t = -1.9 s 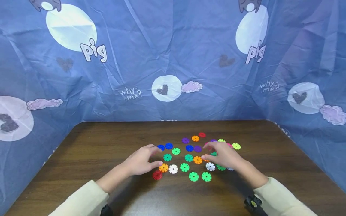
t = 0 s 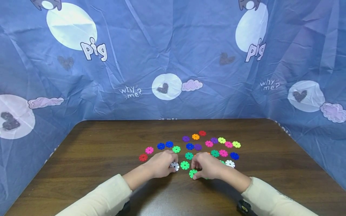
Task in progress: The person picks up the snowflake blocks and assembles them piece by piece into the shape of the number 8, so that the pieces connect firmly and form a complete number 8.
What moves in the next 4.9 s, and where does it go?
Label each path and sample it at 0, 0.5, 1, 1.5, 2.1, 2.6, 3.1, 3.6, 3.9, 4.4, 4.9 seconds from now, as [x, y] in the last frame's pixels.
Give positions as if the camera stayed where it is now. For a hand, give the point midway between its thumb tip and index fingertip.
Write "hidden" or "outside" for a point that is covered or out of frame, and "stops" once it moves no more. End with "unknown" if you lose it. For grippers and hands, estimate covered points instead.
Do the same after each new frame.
white snowflake block: [175, 167] [175, 168] [177, 167] [177, 164] [178, 163] [178, 160] [177, 160] [178, 162] [179, 164] [179, 172] [175, 166]
green snowflake block: [193, 174] [192, 173] [190, 167] [186, 163] [184, 162] [183, 158] [183, 158] [184, 159] [185, 161] [183, 167] [180, 160]
left hand: [174, 164] [174, 164] [176, 164] [176, 161] [177, 159] [177, 156] [176, 157] [177, 158] [178, 160] [178, 168] [174, 161]
right hand: [191, 170] [190, 170] [188, 164] [185, 160] [183, 158] [181, 155] [182, 156] [182, 157] [183, 159] [181, 163] [183, 154]

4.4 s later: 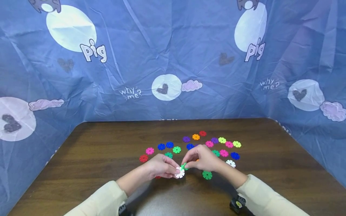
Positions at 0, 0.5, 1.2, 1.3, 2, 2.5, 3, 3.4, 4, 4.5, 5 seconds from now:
white snowflake block: [180, 172] [176, 166] [172, 166] [172, 166] [172, 164] [174, 164] [175, 164] [176, 164] [176, 163] [177, 160] [180, 168]
green snowflake block: [183, 167] [180, 160] [177, 160] [177, 160] [177, 159] [179, 159] [181, 159] [182, 160] [182, 160] [181, 154] [182, 162]
orange snowflake block: hidden hidden [200, 160] [200, 160] [192, 156] [188, 155] [189, 156] [189, 158] [188, 158] [185, 150] [185, 156]
left hand: [179, 168] [174, 162] [172, 161] [171, 161] [171, 160] [172, 160] [175, 159] [175, 160] [175, 159] [176, 155] [176, 159]
right hand: [181, 164] [183, 155] [195, 157] [195, 157] [188, 151] [185, 150] [186, 150] [185, 152] [184, 153] [185, 146] [185, 152]

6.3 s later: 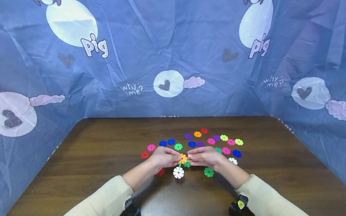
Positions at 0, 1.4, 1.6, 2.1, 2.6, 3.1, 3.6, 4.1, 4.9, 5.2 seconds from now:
green snowflake block: [209, 172] [206, 171] [201, 164] [191, 155] [188, 153] stops
right hand: [186, 153] [203, 166] [198, 159] [190, 152] [186, 150] [186, 150] [185, 152] [186, 150] [208, 159] [209, 161]

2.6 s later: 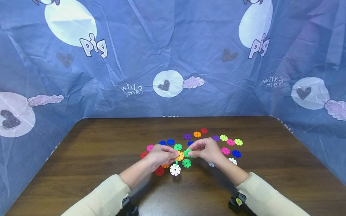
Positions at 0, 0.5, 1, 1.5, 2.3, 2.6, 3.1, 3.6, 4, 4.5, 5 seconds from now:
white snowflake block: [175, 170] [175, 170] [174, 171] [184, 175] [184, 175] [184, 175] [183, 175] [182, 175] [179, 174] [177, 174] [174, 177]
green snowflake block: [177, 163] [177, 163] [176, 164] [183, 167] [183, 168] [183, 168] [182, 168] [182, 167] [179, 166] [178, 167] [177, 169]
orange snowflake block: [180, 156] [180, 156] [180, 157] [183, 160] [183, 160] [183, 160] [182, 160] [182, 160] [181, 159] [180, 160] [179, 163]
white snowflake block: [211, 164] [211, 164] [211, 164] [211, 164] [212, 162] [212, 163] [213, 162] [200, 158] [195, 150] [193, 151] [191, 155]
right hand: [186, 150] [186, 151] [184, 152] [185, 150] [207, 159] [209, 161] [209, 160] [198, 154] [193, 146] [191, 148] [190, 151]

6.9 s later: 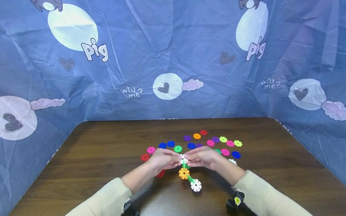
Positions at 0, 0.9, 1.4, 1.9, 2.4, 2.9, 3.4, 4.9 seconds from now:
white snowflake block: [196, 185] [196, 183] [197, 184] [194, 185] [190, 186] [187, 188] [186, 187] [197, 184]
green snowflake block: [190, 179] [190, 176] [192, 178] [189, 179] [186, 179] [183, 180] [182, 179] [191, 178]
green snowflake block: [223, 164] [223, 164] [223, 162] [215, 160] [196, 154] [190, 154] [188, 154] [188, 151]
right hand: [182, 154] [201, 146] [219, 161] [211, 157] [194, 151] [188, 152] [186, 152] [228, 161]

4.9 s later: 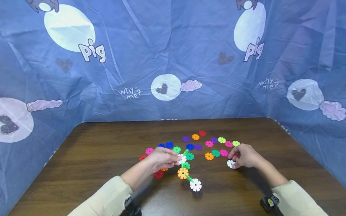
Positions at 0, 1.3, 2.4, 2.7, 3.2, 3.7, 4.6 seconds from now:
white snowflake block: [196, 185] [186, 187] [187, 187] [195, 181] [202, 183] [210, 184] [209, 184]
green snowflake block: [190, 179] [181, 180] [182, 179] [189, 175] [197, 180] [203, 183] [202, 184]
orange snowflake block: [183, 173] [176, 173] [177, 172] [183, 169] [189, 177] [195, 183] [194, 184]
green snowflake block: [182, 166] [178, 165] [179, 164] [182, 162] [186, 169] [189, 177] [188, 178]
white snowflake block: [182, 159] [180, 158] [181, 157] [181, 155] [183, 162] [183, 172] [182, 172]
green snowflake block: [186, 152] [186, 153] [186, 152] [185, 149] [185, 156] [183, 165] [182, 165]
white snowflake block: [231, 163] [196, 150] [191, 149] [188, 144] [186, 149] [183, 158] [181, 158]
right hand: [226, 161] [194, 146] [189, 145] [187, 140] [187, 147] [183, 154] [191, 149]

